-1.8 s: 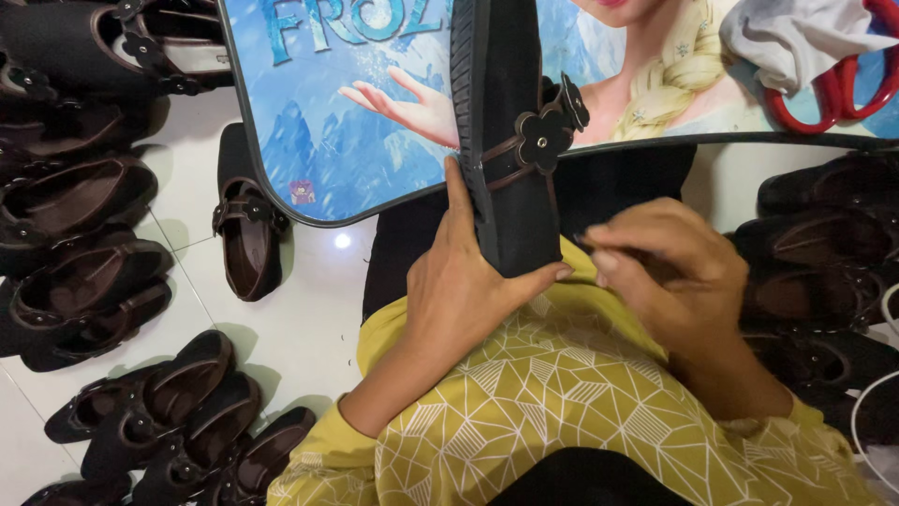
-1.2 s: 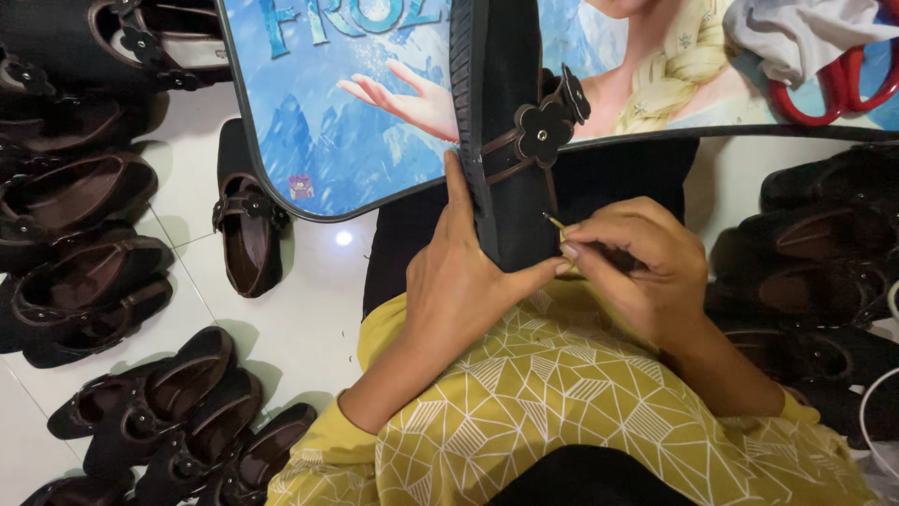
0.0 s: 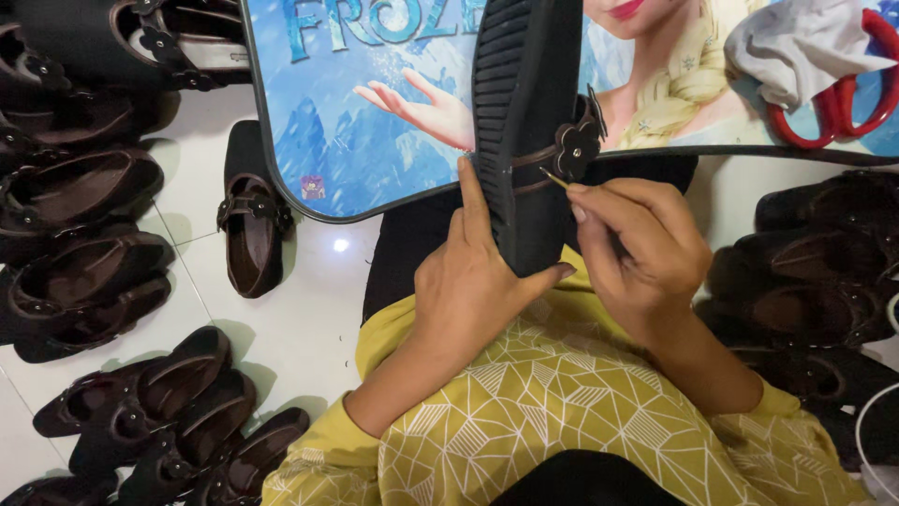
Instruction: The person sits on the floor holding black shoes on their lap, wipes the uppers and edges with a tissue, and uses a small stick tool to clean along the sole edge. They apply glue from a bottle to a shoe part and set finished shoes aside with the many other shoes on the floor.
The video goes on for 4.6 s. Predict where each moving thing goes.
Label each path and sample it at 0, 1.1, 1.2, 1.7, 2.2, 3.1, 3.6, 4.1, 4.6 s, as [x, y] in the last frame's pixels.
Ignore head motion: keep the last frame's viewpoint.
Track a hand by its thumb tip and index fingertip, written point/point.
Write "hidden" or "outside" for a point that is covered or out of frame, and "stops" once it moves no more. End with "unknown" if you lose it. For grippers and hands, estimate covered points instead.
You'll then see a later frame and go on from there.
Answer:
black shoe with flower strap: [528, 129] [542, 124] [542, 114] [558, 90] [527, 90] [519, 137] stops
thin wooden stick: [565, 183] [589, 211] [633, 173] [692, 123] [751, 73] stops
white tissue: [804, 49] [804, 49] [804, 49] [804, 49] [819, 34] [527, 105] [548, 99] [527, 102] [557, 95]
left hand: [567, 277]/[451, 157] [579, 288]/[462, 160] [580, 281]/[461, 151] [584, 277]/[471, 141] [515, 256]/[458, 168] [400, 145]/[385, 86] [419, 144]/[394, 88] [423, 143]/[396, 86] [426, 142]/[397, 85]
right hand: [588, 204]/[586, 188] [614, 223]/[610, 209] [652, 193]/[654, 181] [777, 99]/[782, 85] [799, 37]/[812, 7] [543, 95]/[533, 69] [559, 102]/[553, 73] [546, 106]/[549, 82] [569, 86]/[595, 69]

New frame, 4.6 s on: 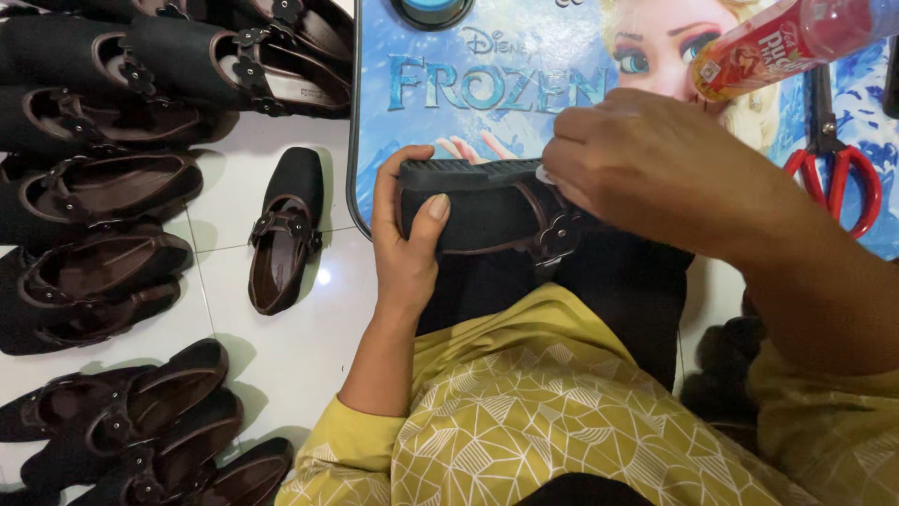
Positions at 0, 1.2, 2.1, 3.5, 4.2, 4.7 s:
black shoe with flower strap: [523, 208] [522, 201] [512, 189] [569, 155] [557, 159] [543, 161]
white tissue: [546, 174] [560, 194] [726, 177] [873, 132] [805, 67] [705, 124]
plastic bottle with red label: [784, 42] [784, 42] [784, 42] [893, 59] [708, 71] [708, 71]
left hand: [444, 202]/[426, 155] [436, 195]/[423, 149] [399, 180]/[382, 131] [476, 244]/[530, 247] [509, 256]/[559, 257] [523, 254]/[564, 254]
right hand: [560, 179]/[580, 170] [576, 196]/[576, 179] [759, 173]/[761, 179] [874, 39]/[879, 21] [813, 70]/[818, 51] unknown

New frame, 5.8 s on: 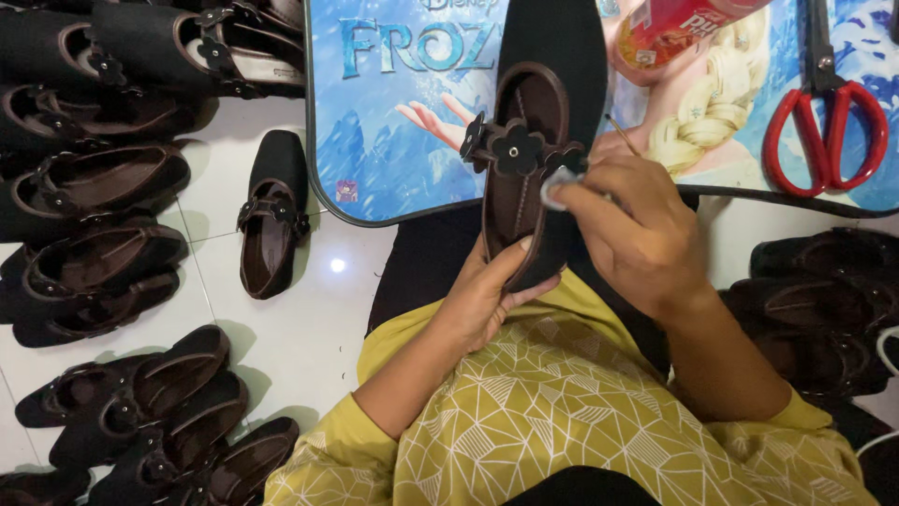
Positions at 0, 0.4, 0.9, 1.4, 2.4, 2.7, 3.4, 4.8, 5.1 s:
black shoe with flower strap: [541, 134] [539, 131] [515, 215] [504, 220] [476, 228] [490, 225] [505, 196] [508, 186] [526, 176]
white tissue: [559, 188] [622, 177] [626, 185] [611, 187] [536, 208] [583, 192] [588, 199] [555, 234] [580, 253]
left hand: [523, 241]/[527, 213] [519, 249]/[515, 215] [478, 283]/[467, 227] [450, 268]/[434, 219] [449, 261]/[428, 225] [446, 266]/[426, 223] [446, 282]/[427, 246] [446, 261]/[494, 246] [466, 258]/[533, 257]
right hand: [582, 205]/[562, 189] [645, 166]/[642, 155] [640, 171]/[647, 161] [618, 189]/[622, 170] [547, 204]/[554, 207] [591, 182]/[600, 175] [597, 196]/[603, 186] [557, 244]/[553, 228] [586, 272]/[580, 251]

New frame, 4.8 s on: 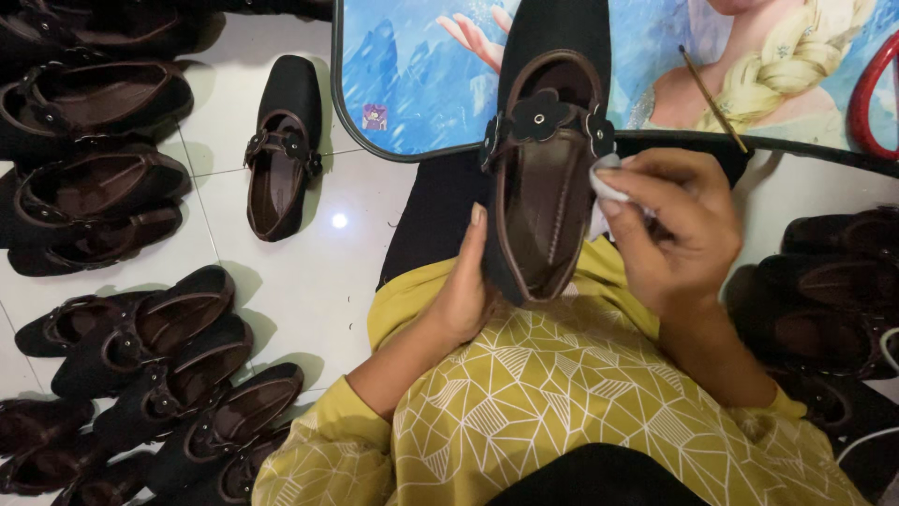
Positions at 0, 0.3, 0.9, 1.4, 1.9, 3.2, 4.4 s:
black shoe with flower strap: [551, 134] [577, 120] [641, 85] [641, 114] [637, 119] [600, 131] [604, 139]
thin wooden stick: [712, 98] [712, 98] [712, 98] [712, 98] [712, 98] [712, 98] [632, 198]
white tissue: [605, 188] [631, 213] [669, 253] [718, 192] [671, 215] [881, 54] [881, 54]
left hand: [476, 214]/[526, 202] [501, 210]/[573, 214] [586, 188]/[650, 214] [606, 221]/[584, 159] [605, 234]/[577, 163] [544, 267]/[515, 174] [538, 270]/[516, 175]
right hand: [609, 199]/[610, 178] [636, 233]/[634, 209] [652, 254]/[655, 254] [717, 190]/[717, 171] [660, 222]/[664, 199] [724, 150]/[738, 112] [679, 206]/[668, 192]

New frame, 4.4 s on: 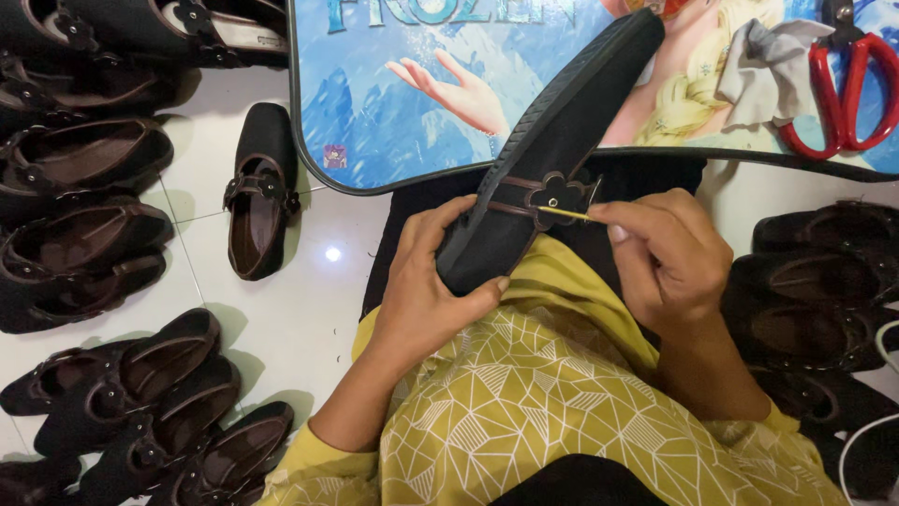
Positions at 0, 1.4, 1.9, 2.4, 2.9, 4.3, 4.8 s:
black shoe with flower strap: [545, 162] [549, 163] [547, 165] [552, 165] [552, 167] [484, 52] [470, 63]
thin wooden stick: [573, 214] [577, 218] [595, 209] [586, 227] [577, 227] [653, 75] [653, 75]
white tissue: [770, 73] [770, 73] [770, 73] [770, 73] [770, 73] [779, 85] [738, 249]
left hand: [499, 286]/[470, 200] [496, 288]/[472, 200] [493, 289]/[470, 199] [494, 289]/[468, 200] [492, 289]/[469, 199] [401, 90]/[414, 45] outside/[437, 60]
right hand: [619, 217]/[605, 205] [621, 229]/[609, 217] [627, 223]/[622, 212] [610, 242]/[615, 231] [613, 234]/[603, 229] [825, 79]/[848, 56] [813, 189]/[796, 196]

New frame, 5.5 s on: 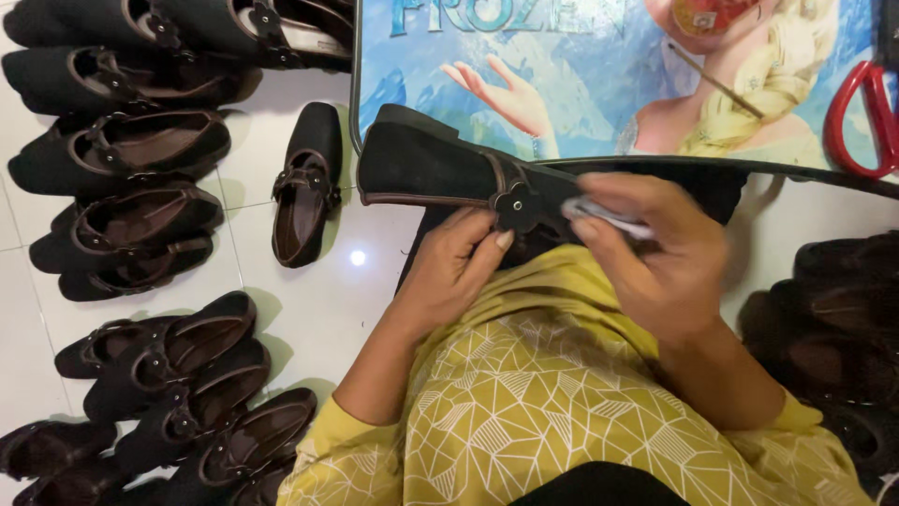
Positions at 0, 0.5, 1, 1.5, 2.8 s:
black shoe with flower strap: [485, 186] [466, 177] [470, 175] [477, 165] [292, 210]
white tissue: [597, 215] [535, 218] [536, 214] [530, 223] hidden
left hand: [502, 235]/[507, 225] [516, 227]/[516, 223] [514, 225]/[518, 230] [519, 222]/[519, 227] [327, 259]/[298, 238]
right hand: [588, 224]/[600, 195] [550, 228]/[550, 214] [542, 231]/[540, 218] [550, 236]/[546, 222] [586, 167]/[582, 161]

